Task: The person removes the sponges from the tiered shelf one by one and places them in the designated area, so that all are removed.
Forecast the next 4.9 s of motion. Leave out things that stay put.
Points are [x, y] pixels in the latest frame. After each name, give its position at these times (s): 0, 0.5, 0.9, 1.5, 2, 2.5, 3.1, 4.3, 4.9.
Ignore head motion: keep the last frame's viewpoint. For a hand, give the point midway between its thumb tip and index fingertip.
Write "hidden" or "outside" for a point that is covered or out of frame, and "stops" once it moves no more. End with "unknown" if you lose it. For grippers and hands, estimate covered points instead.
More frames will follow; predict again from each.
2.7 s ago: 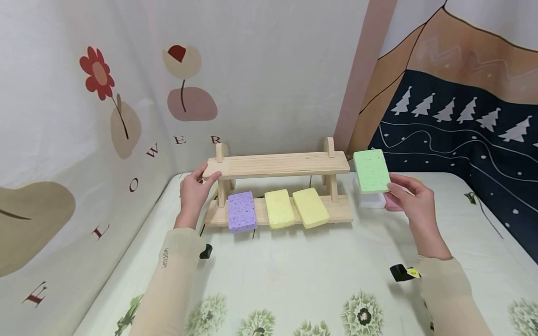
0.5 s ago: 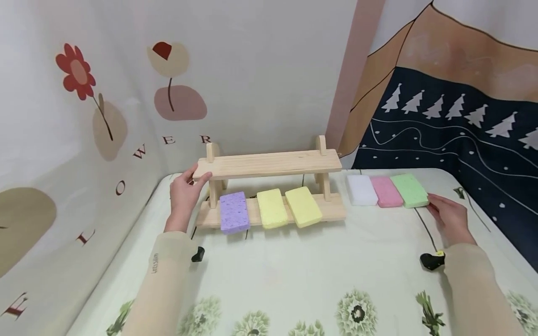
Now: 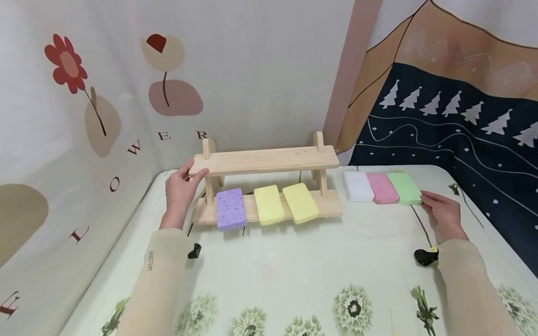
yellow sponge: [300, 203] [300, 203] [300, 203] [300, 203] [300, 203] [300, 203] [300, 203] [307, 205] [330, 205]

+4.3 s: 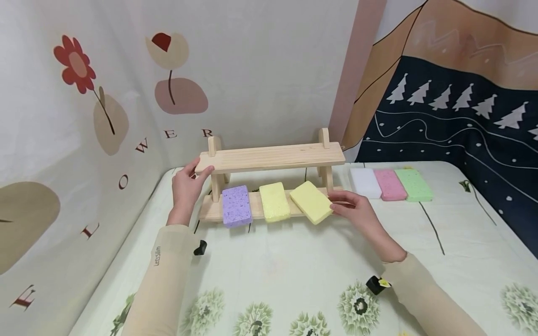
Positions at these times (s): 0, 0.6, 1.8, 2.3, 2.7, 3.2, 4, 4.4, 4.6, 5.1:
yellow sponge: [313, 203] [335, 202] [380, 207] [381, 212] [376, 214] stops
right hand: [323, 200] [348, 202] [394, 211] [392, 219] [388, 222] [385, 225] [384, 212] [368, 203] [356, 199] [322, 198]

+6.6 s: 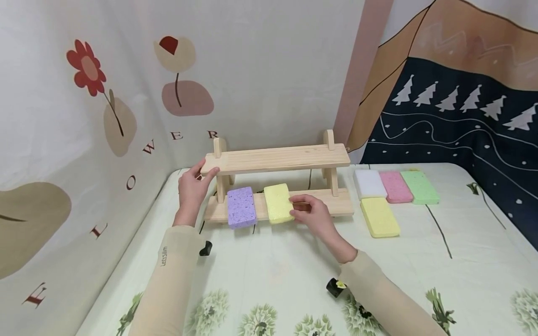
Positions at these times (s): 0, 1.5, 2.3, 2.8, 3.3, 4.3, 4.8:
yellow sponge: [279, 203] [328, 204] [390, 205] [407, 210] [409, 213] [412, 219] [412, 221]
right hand: [283, 207] [339, 207] [401, 211] [417, 216] unknown

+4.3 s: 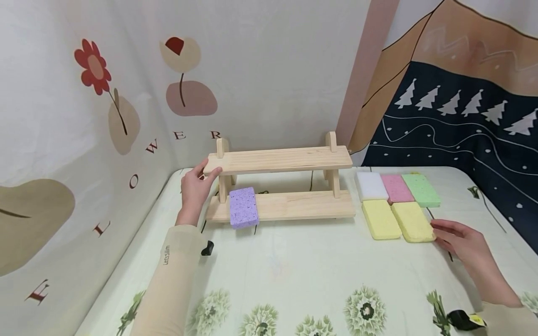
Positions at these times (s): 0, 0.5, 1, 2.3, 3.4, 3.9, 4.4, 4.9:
purple sponge: [244, 207] [244, 207] [244, 207] [244, 207] [242, 207] [248, 211] [284, 209] [342, 203]
right hand: [422, 225] [425, 211] [394, 197] [280, 206] [246, 210] [257, 211] [297, 210] [356, 205]

